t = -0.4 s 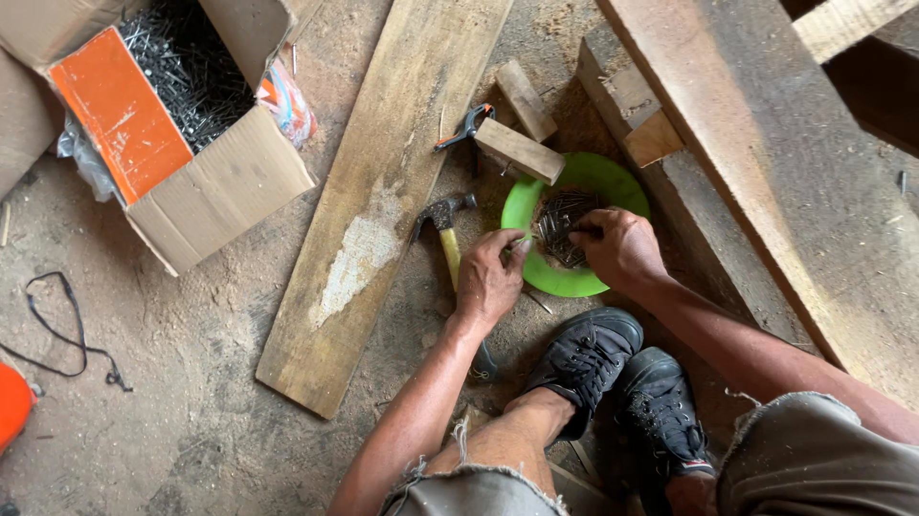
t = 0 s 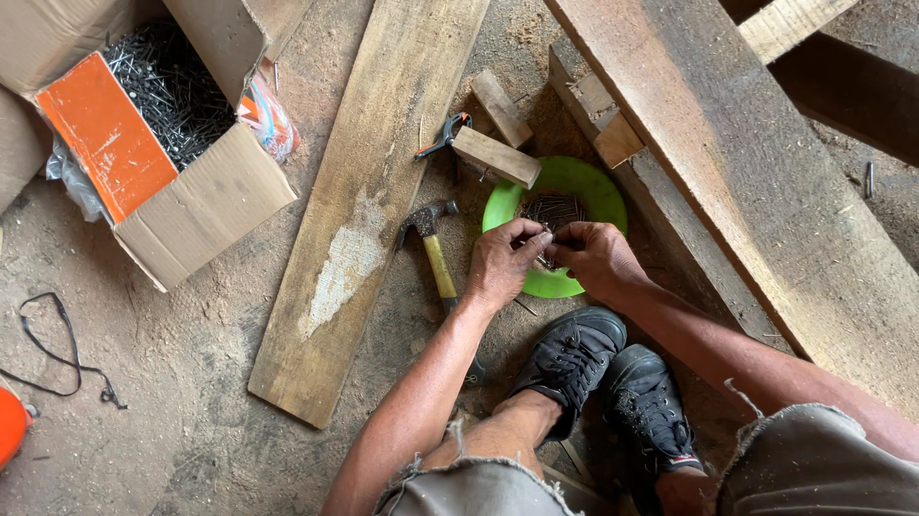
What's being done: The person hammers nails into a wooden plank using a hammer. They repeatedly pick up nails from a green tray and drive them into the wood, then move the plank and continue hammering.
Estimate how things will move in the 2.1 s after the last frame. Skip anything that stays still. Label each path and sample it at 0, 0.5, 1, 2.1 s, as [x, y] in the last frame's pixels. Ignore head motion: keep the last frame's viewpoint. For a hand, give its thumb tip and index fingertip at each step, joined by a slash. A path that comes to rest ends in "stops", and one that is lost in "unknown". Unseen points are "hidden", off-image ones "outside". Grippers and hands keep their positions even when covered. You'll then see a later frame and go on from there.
left hand: [548, 234]/[546, 231] [531, 211]/[537, 215] [540, 229]/[541, 227] [528, 254]/[531, 250]

